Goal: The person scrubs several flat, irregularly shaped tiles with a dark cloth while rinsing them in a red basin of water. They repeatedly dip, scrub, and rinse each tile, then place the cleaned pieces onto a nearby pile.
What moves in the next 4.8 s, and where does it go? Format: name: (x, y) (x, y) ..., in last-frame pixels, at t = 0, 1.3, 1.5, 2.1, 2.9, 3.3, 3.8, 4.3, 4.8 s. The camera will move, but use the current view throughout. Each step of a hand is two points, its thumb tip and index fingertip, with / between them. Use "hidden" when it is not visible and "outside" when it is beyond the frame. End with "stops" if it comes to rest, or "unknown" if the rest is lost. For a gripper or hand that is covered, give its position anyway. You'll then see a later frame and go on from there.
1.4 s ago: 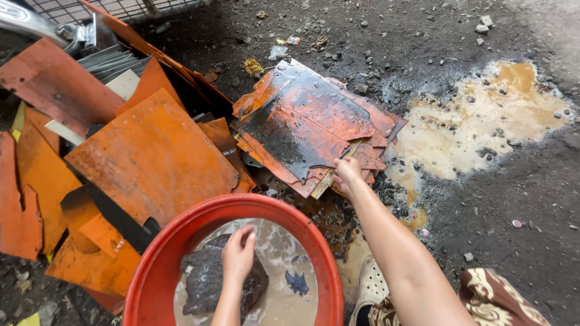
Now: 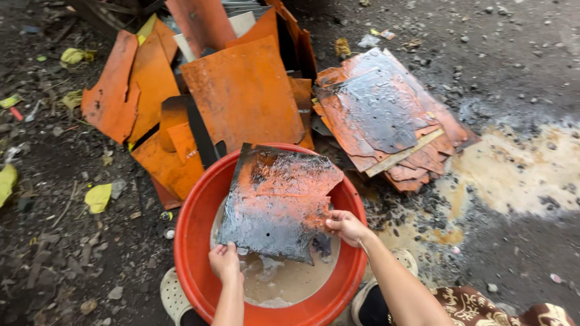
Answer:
orange and black broken tile: (279, 201) (244, 215) (244, 215) (244, 215) (244, 215) (255, 190) (251, 182) (247, 184) (252, 187)
dark cloth: (322, 245) (276, 262) (261, 225) (257, 186) (261, 194) (251, 206) (250, 210) (249, 202) (287, 190)
left hand: (231, 241)/(224, 243) (283, 274)/(283, 265) (267, 241)/(267, 223) (246, 174)/(244, 153) (236, 196)/(229, 181) (257, 243)/(219, 214) (254, 235)/(214, 210) (254, 230)/(213, 211) (258, 230)/(214, 210)
right hand: (326, 221)/(321, 219) (268, 281)/(265, 263) (255, 246)/(254, 217) (272, 184)/(272, 155) (284, 164)/(283, 152) (249, 203)/(251, 185) (252, 210)/(245, 197) (254, 200)/(250, 189) (287, 191)/(284, 179)

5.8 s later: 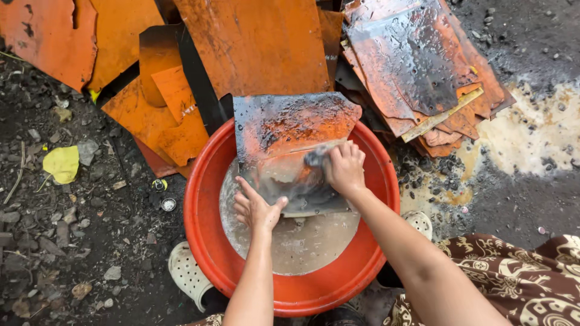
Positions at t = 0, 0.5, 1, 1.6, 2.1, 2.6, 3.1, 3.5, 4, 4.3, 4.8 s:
orange and black broken tile: (295, 152) (290, 151) (292, 151) (292, 152) (290, 155) (293, 151) (291, 181) (289, 181) (290, 183) (290, 186) (295, 191)
dark cloth: (316, 158) (325, 145) (301, 162) (316, 182) (292, 204) (289, 160) (331, 166) (293, 176) (262, 147) (309, 122) (305, 127)
left hand: (285, 201)/(235, 178) (286, 202)/(233, 184) (285, 200)/(233, 183) (286, 202)/(233, 185) (282, 204)/(233, 186) (287, 201)/(236, 183) (299, 231)/(250, 206) (312, 224)/(273, 178) (314, 224)/(274, 178) (315, 222)/(276, 176) (316, 224)/(279, 176)
right hand: (324, 160)/(328, 152) (332, 150)/(335, 144) (310, 164)/(308, 158) (323, 191)/(321, 184) (300, 207)/(298, 199) (300, 164)/(300, 154) (340, 172)/(343, 162) (303, 185)/(296, 169) (268, 158)/(268, 153) (317, 123)/(317, 116) (317, 132)/(309, 125)

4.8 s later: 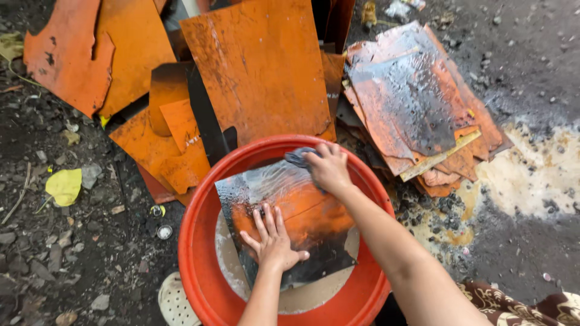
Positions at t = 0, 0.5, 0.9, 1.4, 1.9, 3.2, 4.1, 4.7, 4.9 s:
orange and black broken tile: (288, 220) (285, 212) (282, 215) (284, 209) (302, 209) (278, 181) (277, 177) (275, 179) (276, 173)
dark cloth: (301, 158) (281, 160) (313, 147) (340, 164) (360, 209) (326, 251) (320, 233) (292, 171) (275, 178)
left hand: (308, 257)/(273, 206) (306, 253)/(271, 203) (305, 251)/(271, 204) (305, 252)/(273, 203) (289, 252)/(254, 227) (297, 237)/(279, 212) (300, 238)/(271, 204) (308, 248)/(267, 198) (310, 248)/(268, 199)
right hand: (312, 163)/(306, 156) (278, 166)/(283, 163) (313, 152)/(320, 150) (342, 150)/(345, 145) (363, 192)/(362, 190) (323, 244)/(321, 225) (325, 245)/(319, 217) (293, 188)/(292, 170) (277, 194)/(276, 173)

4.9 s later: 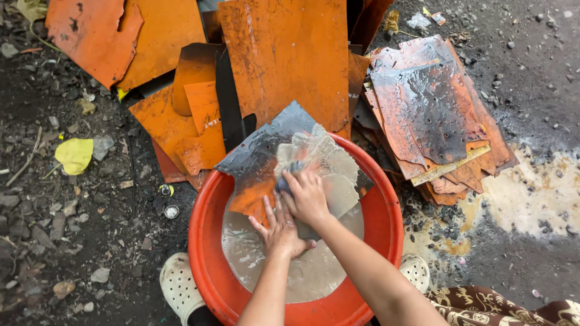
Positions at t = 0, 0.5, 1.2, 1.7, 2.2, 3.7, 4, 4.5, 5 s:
orange and black broken tile: (292, 172) (289, 167) (288, 174) (307, 189) (298, 188) (296, 194) (294, 191) (301, 191) (296, 192)
dark cloth: (290, 177) (300, 182) (342, 172) (347, 268) (307, 218) (346, 199) (309, 252) (336, 260) (340, 250)
left hand: (317, 251)/(281, 196) (319, 244)/(279, 197) (318, 251)/(278, 197) (283, 235)/(279, 186) (307, 253)/(281, 195) (312, 242)/(285, 200) (302, 226)/(282, 201) (285, 246)/(255, 220) (289, 249)/(250, 227)
right hand: (290, 193)/(292, 172) (300, 200)/(303, 180) (340, 181)/(350, 166) (342, 258)/(345, 241) (307, 234)/(309, 211) (344, 216)/(343, 201) (312, 273)/(308, 255) (344, 252)/(346, 245) (324, 278)/(312, 271)

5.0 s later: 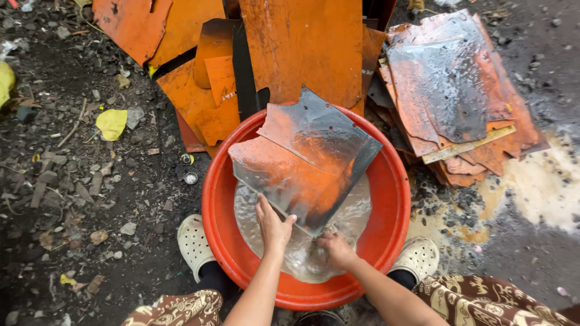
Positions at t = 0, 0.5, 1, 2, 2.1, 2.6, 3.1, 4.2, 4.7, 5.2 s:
orange and black broken tile: (304, 161) (298, 166) (298, 166) (300, 160) (301, 155) (298, 159) (305, 159) (301, 159) (307, 158) (315, 165)
dark cloth: (344, 219) (347, 200) (318, 167) (308, 164) (337, 145) (333, 136) (315, 144) (369, 144) (278, 121) (289, 147)
left hand: (295, 216)/(258, 193) (321, 208)/(321, 192) (298, 198)/(298, 181) (309, 204)/(264, 168) (309, 206)/(264, 168) (313, 206)/(266, 170) (310, 210)/(268, 166) (309, 212)/(269, 167) (307, 214)/(273, 167) (302, 219)/(277, 161)
right hand: (330, 251)/(319, 244) (364, 205)/(351, 198) (343, 158)/(344, 129) (317, 176)/(313, 161) (336, 157)/(341, 142) (336, 148)/(338, 130) (325, 156)/(319, 141) (363, 161)/(372, 141) (272, 143)/(267, 122) (300, 168)/(291, 149)

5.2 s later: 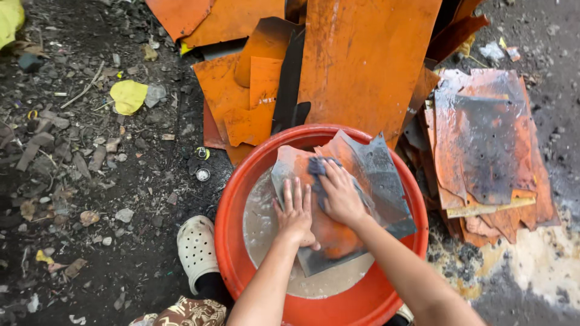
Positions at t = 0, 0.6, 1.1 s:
dark cloth: (320, 174) (311, 179) (346, 249)
left hand: (316, 251)/(303, 186) (320, 235)/(292, 183) (310, 236)/(263, 217)
right hand: (325, 198)/(322, 177) (311, 202)/(306, 188) (355, 269)/(354, 255)

